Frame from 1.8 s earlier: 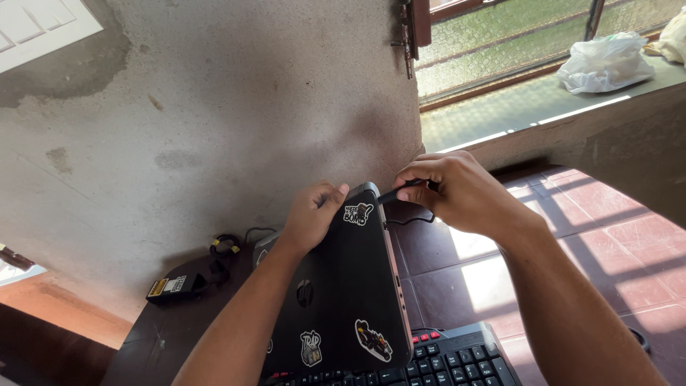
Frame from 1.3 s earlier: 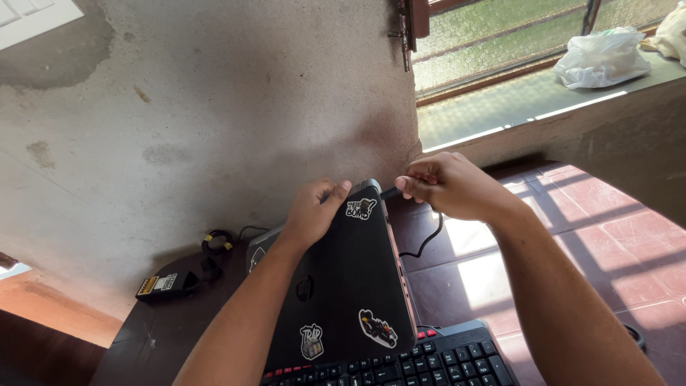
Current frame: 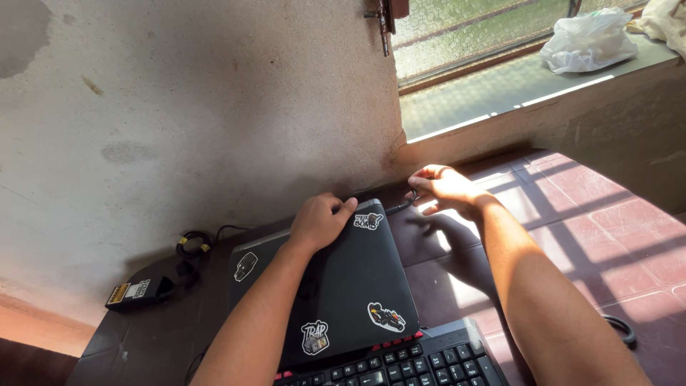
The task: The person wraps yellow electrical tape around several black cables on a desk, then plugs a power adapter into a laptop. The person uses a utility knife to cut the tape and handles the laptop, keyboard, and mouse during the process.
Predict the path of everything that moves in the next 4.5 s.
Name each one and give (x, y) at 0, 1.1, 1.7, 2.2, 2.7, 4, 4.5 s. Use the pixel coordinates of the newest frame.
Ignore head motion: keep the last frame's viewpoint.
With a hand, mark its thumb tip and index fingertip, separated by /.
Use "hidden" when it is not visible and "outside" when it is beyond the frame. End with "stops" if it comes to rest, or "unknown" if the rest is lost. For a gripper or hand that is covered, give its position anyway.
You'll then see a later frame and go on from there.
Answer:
black charging cable with barrel plug: (401, 206) (413, 223) (411, 225) (417, 223) (416, 220) hidden hidden
left hand: (354, 200)/(342, 211) (354, 211)/(348, 217) (251, 235)/(258, 221) (237, 234)/(234, 233) (230, 234)/(228, 231) (267, 293)/(263, 256) (279, 303)/(263, 258)
right hand: (413, 181)/(411, 184) (421, 200)/(424, 191) (411, 197)/(403, 190) (425, 194)/(413, 185) (414, 194)/(411, 180) (385, 274)/(368, 221) (386, 268)/(371, 220)

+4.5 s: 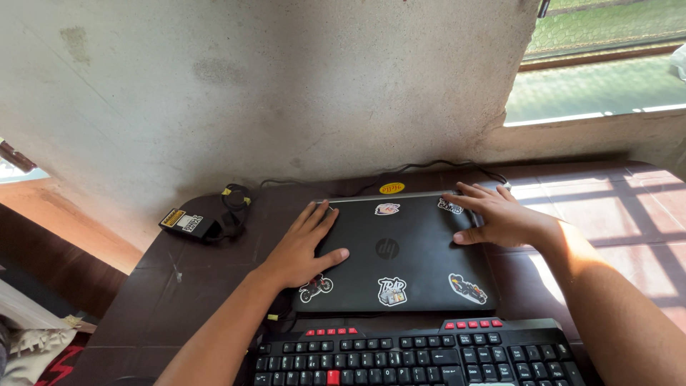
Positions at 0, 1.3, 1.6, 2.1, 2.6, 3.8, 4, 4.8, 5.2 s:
black power adapter brick with labels: (190, 224) (190, 224) (190, 224) (190, 224) (190, 224) (190, 224) (190, 224) (207, 228) (214, 224)
black charging cable with barrel plug: hidden (491, 205) (490, 202) (489, 197) (488, 193) (487, 197) (488, 198) (474, 198) (474, 198)
left hand: (346, 256)/(331, 210) (337, 226)/(314, 195) (331, 225)/(316, 195) (314, 220)/(314, 196) (315, 215)/(311, 194) (297, 199)/(302, 184) (293, 202)/(294, 188) (205, 242)/(188, 218) (204, 251)/(193, 221)
right hand: (456, 245)/(445, 195) (455, 231)/(443, 192) (456, 229)/(444, 193) (462, 210)/(459, 189) (508, 183)/(503, 174) (502, 185)/(510, 176) (504, 186)/(511, 175) (305, 202)/(306, 178) (250, 227)/(245, 199)

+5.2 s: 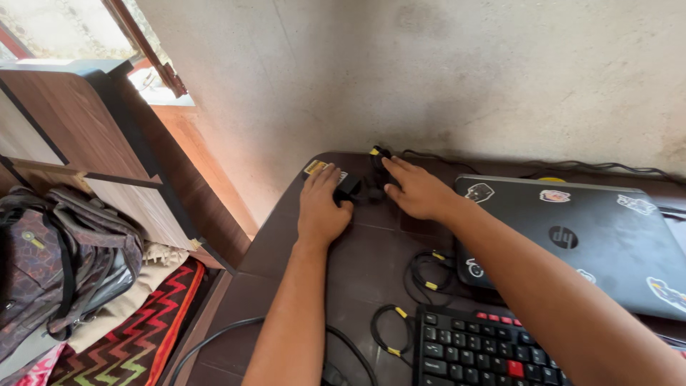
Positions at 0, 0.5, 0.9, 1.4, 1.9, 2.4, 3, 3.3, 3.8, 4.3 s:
black power adapter brick with labels: (333, 178) (349, 184) (348, 181) (347, 179) (350, 180) (347, 183) (344, 183) (340, 180) (343, 176) (346, 176)
left hand: (343, 201)/(339, 169) (359, 200)/(343, 168) (358, 197)/(337, 169) (357, 195)/(337, 165) (370, 202)/(346, 167) (368, 202)/(350, 169) (370, 200)/(348, 168) (363, 199)/(331, 167) (354, 194)/(310, 164) (349, 188)/(314, 155)
right hand: (389, 189)/(386, 159) (389, 184)/(370, 153) (380, 180)/(364, 167) (374, 183)/(365, 161) (374, 178)/(373, 151) (368, 184)/(366, 155) (365, 185)/(367, 149) (360, 195)/(367, 150) (360, 189)/(371, 149) (363, 192)/(371, 146)

